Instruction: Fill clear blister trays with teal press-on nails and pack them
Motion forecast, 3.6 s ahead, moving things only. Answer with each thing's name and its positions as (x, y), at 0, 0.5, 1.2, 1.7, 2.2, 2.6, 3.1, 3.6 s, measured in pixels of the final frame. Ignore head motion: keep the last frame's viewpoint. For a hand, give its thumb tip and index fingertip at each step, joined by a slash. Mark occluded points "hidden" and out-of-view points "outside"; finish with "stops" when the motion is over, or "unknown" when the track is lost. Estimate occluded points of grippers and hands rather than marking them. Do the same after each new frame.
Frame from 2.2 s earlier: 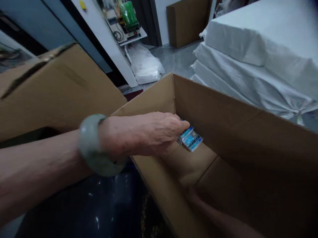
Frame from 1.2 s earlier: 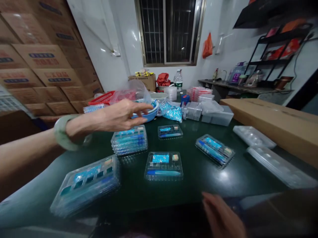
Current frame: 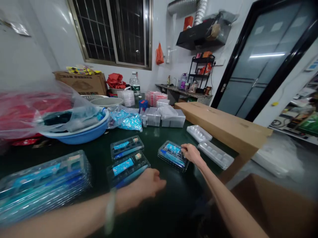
small stack of filled teal nail trays: (174, 155) (175, 164) (183, 166) stops
left hand: (165, 179)/(160, 172) (175, 175)/(175, 170) outside unknown
right hand: (183, 149)/(182, 148) (189, 162)/(186, 157) (152, 197)/(152, 186) outside outside outside outside outside

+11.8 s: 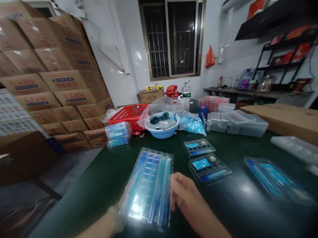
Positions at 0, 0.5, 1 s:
tall stack of filled teal nail trays: (148, 188) (157, 193) (162, 197)
right hand: (173, 180)/(174, 191) (181, 183)/(180, 191) (176, 187)/(180, 190)

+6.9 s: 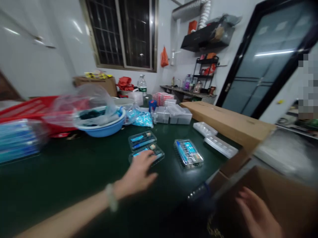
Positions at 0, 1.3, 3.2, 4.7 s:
single filled teal nail tray: (148, 156) (128, 175) (36, 189) (36, 189)
single filled teal nail tray: (142, 139) (142, 139) (128, 176) (150, 182)
small stack of filled teal nail trays: (188, 153) (172, 172) (173, 173) (148, 199)
left hand: (154, 174)/(158, 158) (115, 192)/(123, 165) (115, 186)/(119, 156) unknown
right hand: (245, 200)/(246, 191) (169, 178)/(174, 163) (180, 165)/(182, 161) (157, 189)/(158, 193)

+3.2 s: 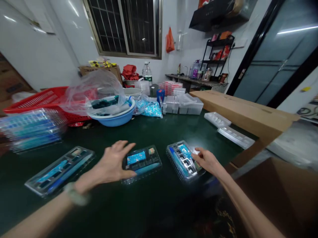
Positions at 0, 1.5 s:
single filled teal nail tray: (142, 163) (164, 168)
small stack of filled teal nail trays: (184, 161) (164, 181)
right hand: (192, 154)/(194, 149) (173, 175)/(173, 178)

